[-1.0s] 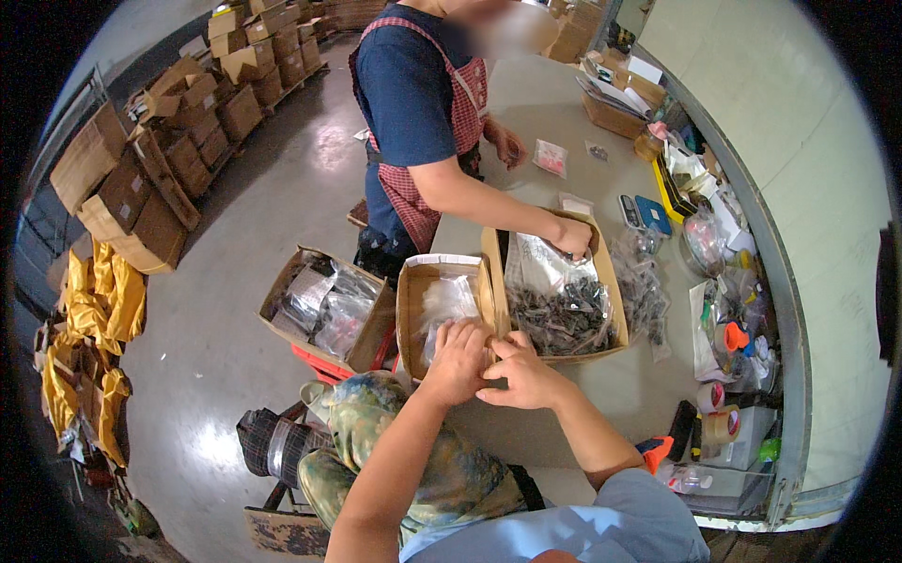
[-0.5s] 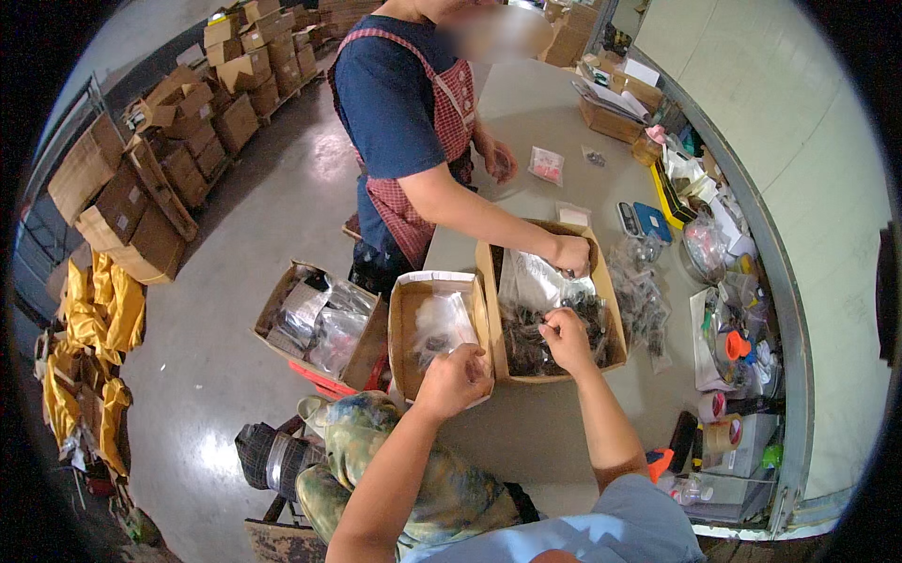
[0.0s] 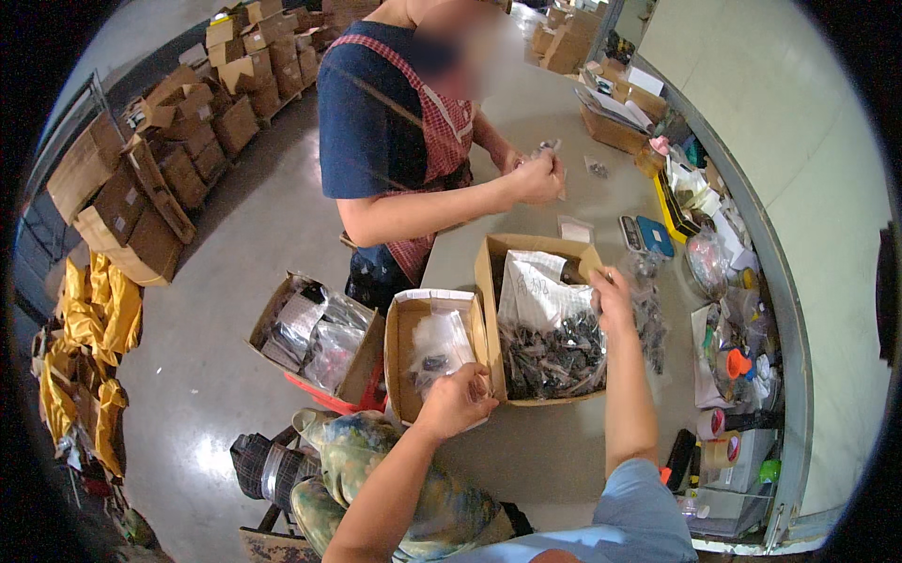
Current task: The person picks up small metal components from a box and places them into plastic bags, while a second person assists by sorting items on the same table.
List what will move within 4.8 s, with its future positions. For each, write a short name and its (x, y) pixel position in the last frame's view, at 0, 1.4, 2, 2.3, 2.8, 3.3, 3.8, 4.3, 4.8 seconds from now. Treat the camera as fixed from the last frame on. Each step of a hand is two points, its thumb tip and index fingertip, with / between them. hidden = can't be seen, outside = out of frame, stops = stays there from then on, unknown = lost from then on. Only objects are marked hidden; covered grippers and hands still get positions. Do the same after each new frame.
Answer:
small clear plastic zip bag: (479, 397) (463, 414) (454, 421) (452, 429) (447, 437) (474, 403) (468, 408) (482, 395) (580, 338)
bunch of small dark metal components: hidden (472, 403) (461, 397) (456, 410) (468, 408) (479, 406) (466, 413) (481, 404) (577, 338)
left hand: (493, 402)/(483, 373) (494, 425)/(500, 390) (473, 433)/(488, 398) (474, 432)/(491, 399) (452, 432)/(481, 361) (469, 383)/(476, 382) (470, 386)/(473, 390) (463, 373)/(462, 377) (446, 385)/(443, 376)
right hand: (594, 271)/(591, 275) (475, 399)/(477, 391) (477, 398)/(476, 374) (469, 414)/(470, 400) (466, 435)/(455, 414) (485, 397)/(493, 389) (478, 394)/(483, 389) (513, 386)/(517, 387) (580, 347)/(590, 339)

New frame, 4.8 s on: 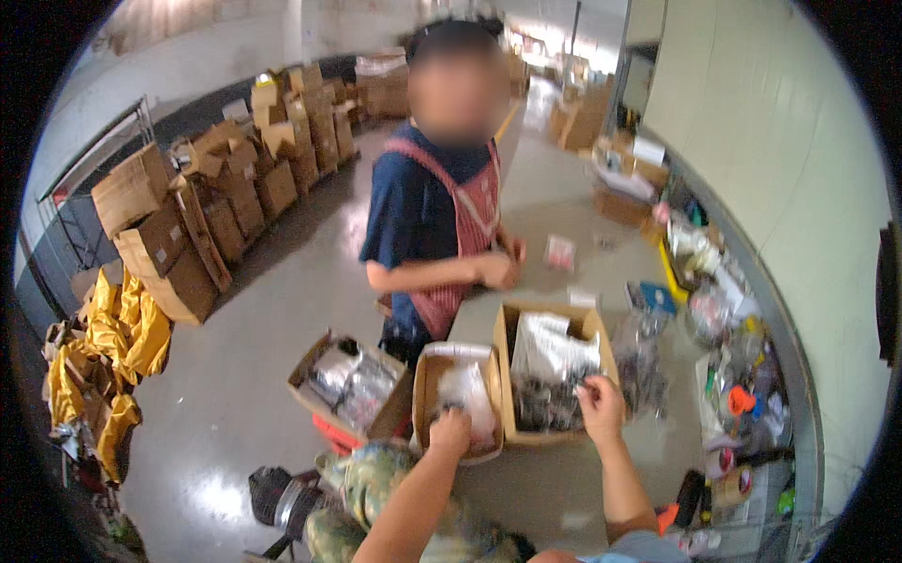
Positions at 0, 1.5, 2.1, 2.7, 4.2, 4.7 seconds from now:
left hand: (466, 430)/(464, 423) (475, 418)/(475, 415) (464, 412)/(464, 408) (485, 435)/(482, 412) (505, 441)/(498, 406) (503, 439)/(497, 405)
right hand: (582, 390)/(591, 383) (487, 417)/(490, 408) (496, 414)/(499, 407) (481, 449)/(482, 434) (575, 355)/(577, 354) (569, 354)/(567, 341)

